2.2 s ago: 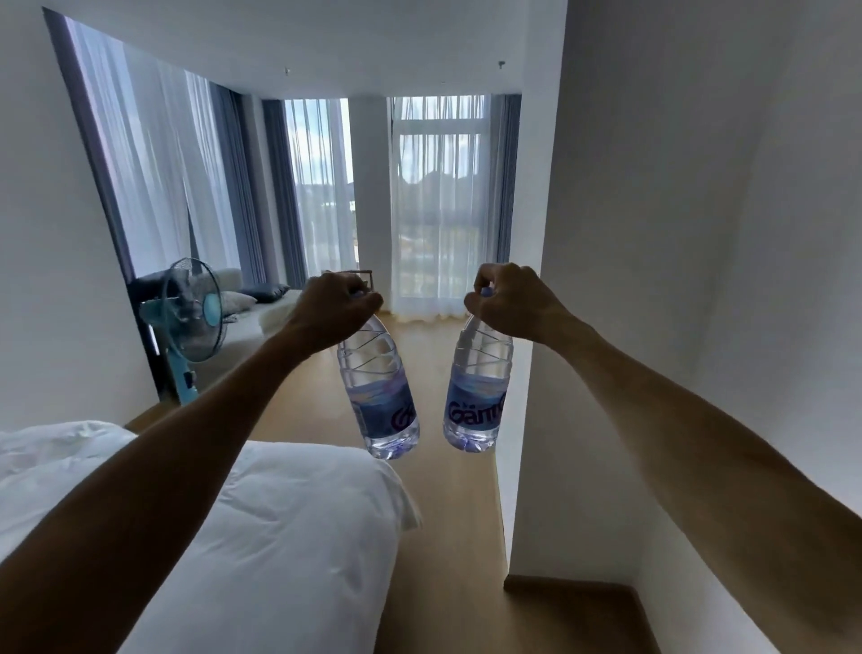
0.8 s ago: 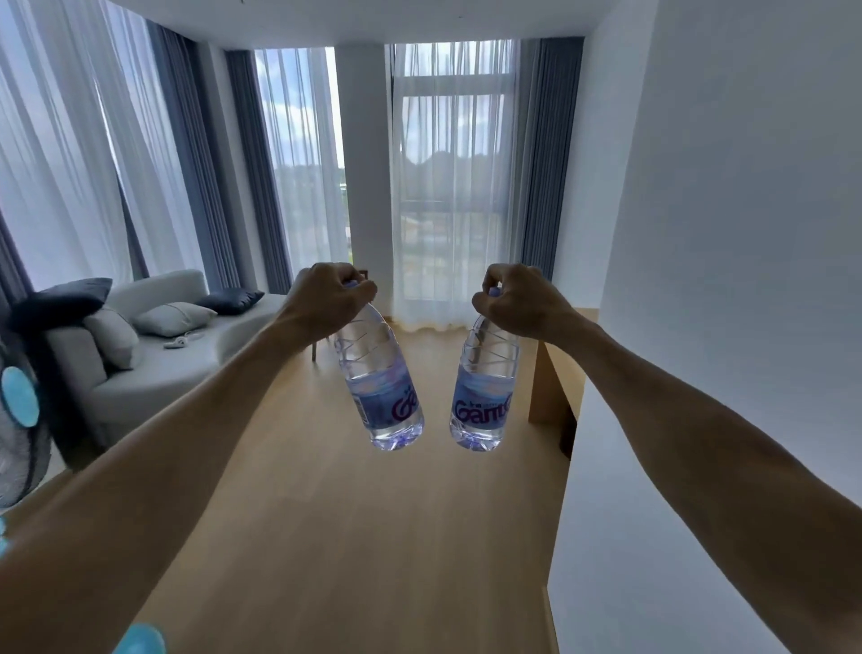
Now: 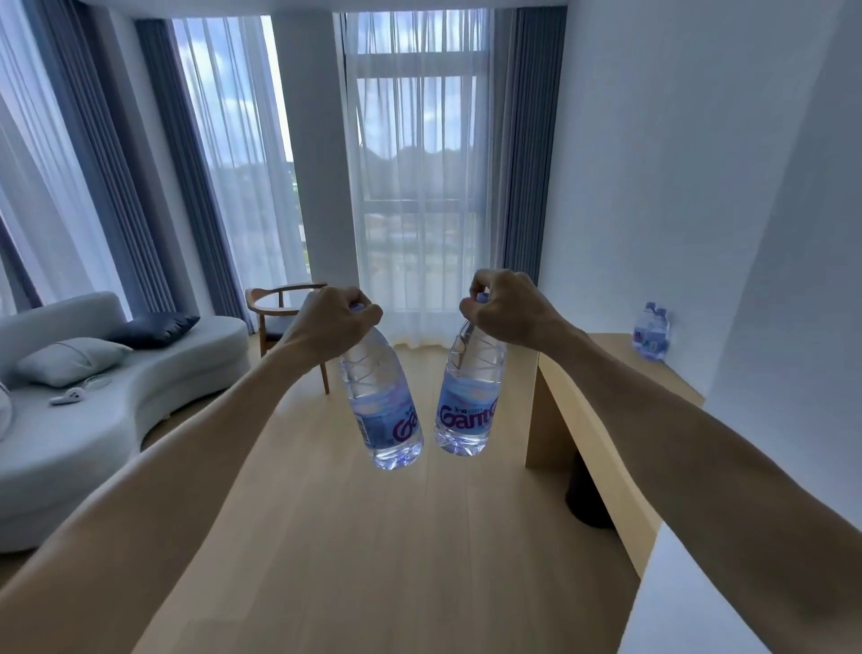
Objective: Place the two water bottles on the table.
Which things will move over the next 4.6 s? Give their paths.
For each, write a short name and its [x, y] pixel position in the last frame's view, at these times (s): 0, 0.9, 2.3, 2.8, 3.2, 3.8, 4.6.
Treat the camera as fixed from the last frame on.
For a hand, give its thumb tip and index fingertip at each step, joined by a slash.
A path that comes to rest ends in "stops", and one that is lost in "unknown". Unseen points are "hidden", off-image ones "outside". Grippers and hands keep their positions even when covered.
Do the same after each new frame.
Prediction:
clear water bottle with blue label: [381, 398] [472, 283] [618, 291] [647, 312] [649, 315] [656, 319] [654, 309]
clear water bottle with blue label: [470, 384] [525, 291] [642, 297] [661, 307] [664, 317] [667, 321] [662, 315]
left hand: [372, 309]/[372, 322] [470, 242]/[468, 248] [633, 289]/[627, 287] [673, 314]/[670, 316] [674, 323]/[670, 321] [664, 328]/[676, 323] [663, 317]/[674, 312]
right hand: [464, 302]/[473, 307] [527, 248]/[532, 251] [668, 298]/[671, 298] [691, 320]/[693, 320] [681, 328]/[687, 329] [676, 334]/[687, 331] [674, 326]/[689, 326]

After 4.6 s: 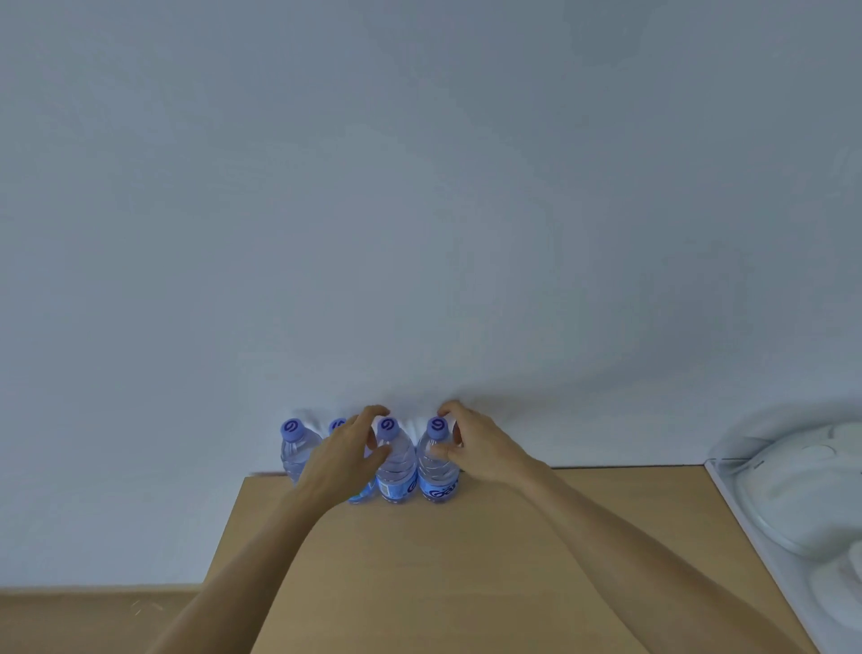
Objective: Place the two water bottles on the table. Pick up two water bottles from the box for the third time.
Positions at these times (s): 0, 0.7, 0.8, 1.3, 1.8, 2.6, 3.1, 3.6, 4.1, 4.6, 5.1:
clear water bottle with blue label: [438, 464] [434, 485] hidden hidden hidden hidden hidden hidden hidden hidden hidden
left hand: [388, 443]/[388, 416] [571, 474]/[581, 471] [667, 516]/[680, 511] unknown
right hand: [433, 445]/[439, 417] [711, 568]/[720, 560] outside unknown

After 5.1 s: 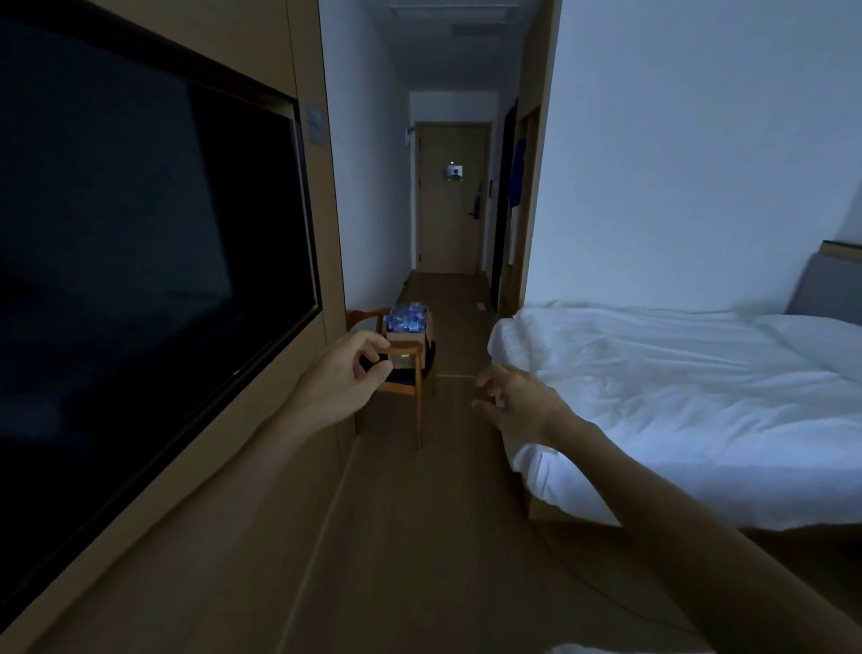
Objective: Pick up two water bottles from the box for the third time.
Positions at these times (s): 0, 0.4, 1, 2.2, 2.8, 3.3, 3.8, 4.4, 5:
left hand: [389, 361]/[392, 346] [400, 310]/[402, 300] [428, 262]/[432, 258] [433, 254]/[434, 252] [415, 265]/[414, 263] [389, 287]/[391, 284] [394, 316]/[387, 323] [395, 318]/[388, 324] [397, 313]/[398, 315]
right hand: [475, 401]/[476, 382] [465, 344]/[469, 336] [472, 289]/[476, 284] [456, 264]/[456, 263] [435, 271]/[434, 271] [413, 286]/[412, 287] [406, 302]/[404, 304] [388, 309]/[381, 314] [388, 314]/[388, 313]

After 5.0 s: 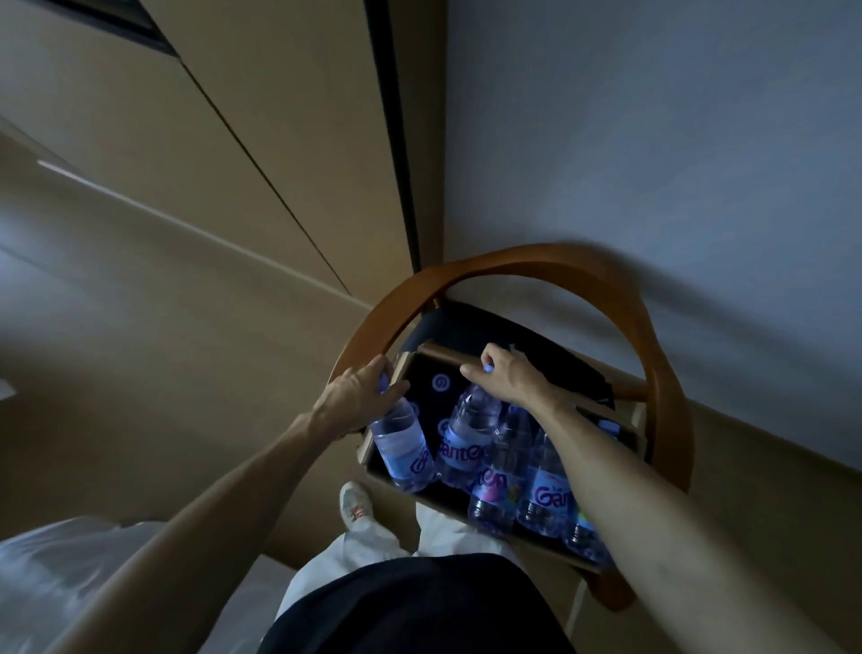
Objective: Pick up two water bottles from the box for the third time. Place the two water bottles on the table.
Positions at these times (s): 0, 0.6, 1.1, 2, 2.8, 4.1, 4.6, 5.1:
clear water bottle with blue label: [400, 438] [324, 457] outside outside outside outside outside outside
clear water bottle with blue label: [470, 432] [423, 409] [61, 284] outside outside outside outside outside
left hand: [405, 384]/[384, 382] [293, 401]/[284, 414] outside unknown
right hand: [463, 366]/[491, 373] [402, 364]/[418, 366] outside unknown

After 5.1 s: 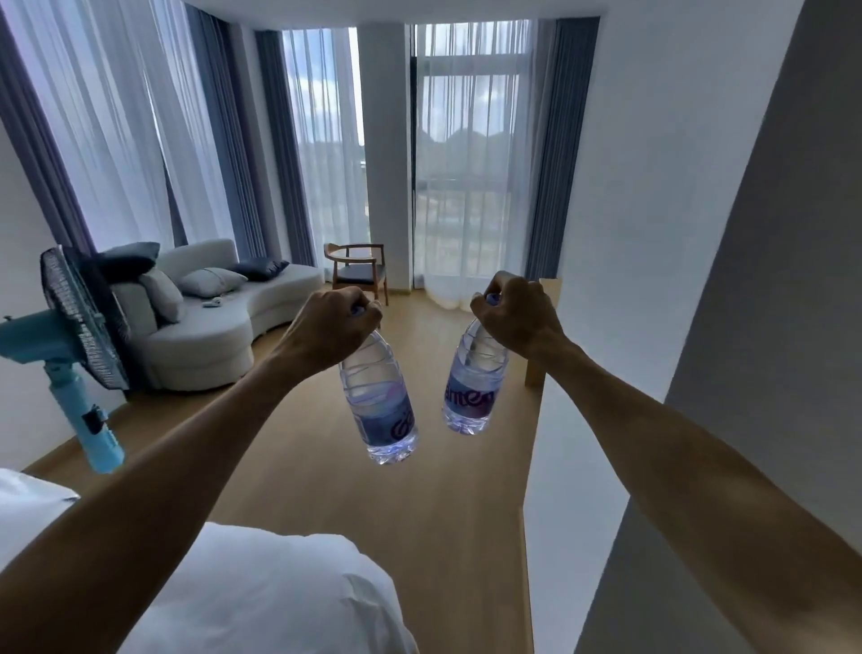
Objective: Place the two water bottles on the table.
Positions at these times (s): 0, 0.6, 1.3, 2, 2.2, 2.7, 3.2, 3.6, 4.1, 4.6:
clear water bottle with blue label: [379, 394] [385, 289] [419, 248] [460, 229] [478, 229] [526, 228] [575, 243] [598, 254] [616, 270] [620, 282]
clear water bottle with blue label: [474, 373] [448, 290] [458, 247] [491, 235] [507, 232] [556, 228] [600, 247] [618, 260] [625, 278] [624, 284]
left hand: [377, 305]/[372, 321] [384, 238]/[380, 248] [417, 211]/[414, 219] [462, 205]/[457, 210] [480, 206]/[475, 212] [531, 207]/[524, 212] [584, 228]/[577, 230] [614, 246]/[607, 244] [631, 266]/[627, 265] [625, 280]/[633, 278]
right hand: [474, 296]/[486, 300] [449, 243]/[456, 247] [464, 216]/[468, 219] [501, 213]/[502, 216] [518, 214]/[520, 215] [569, 212]/[571, 214] [618, 233]/[618, 236] [637, 251]/[635, 253] [638, 270]/[640, 273] [627, 278]/[637, 280]

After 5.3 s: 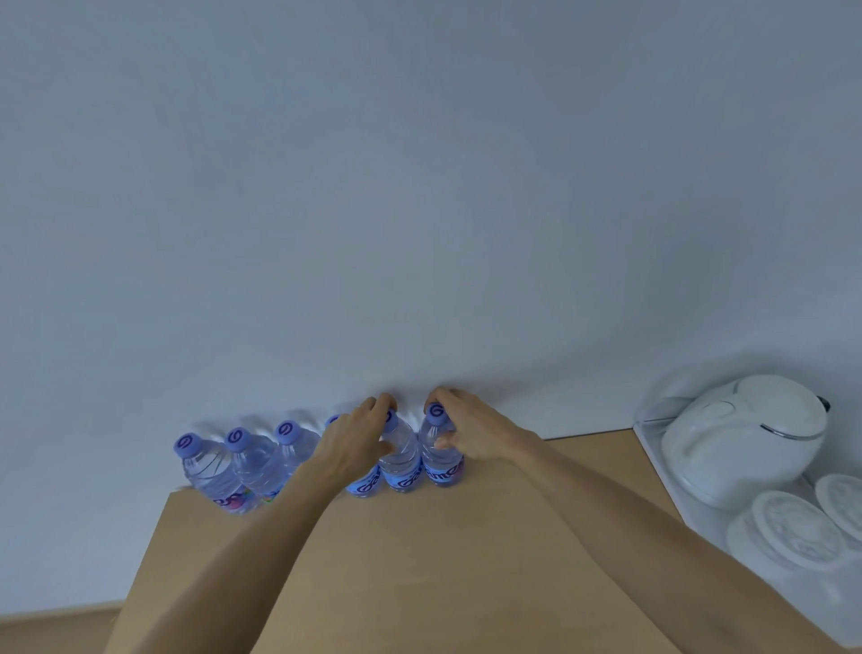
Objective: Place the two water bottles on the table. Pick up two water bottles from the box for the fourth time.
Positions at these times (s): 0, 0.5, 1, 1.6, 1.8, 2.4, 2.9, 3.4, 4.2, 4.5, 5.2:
left hand: [387, 442]/[386, 412] [384, 414]/[381, 399] [507, 405]/[514, 394] unknown
right hand: [438, 439]/[432, 412] [453, 429]/[458, 395] [602, 493]/[613, 476] unknown

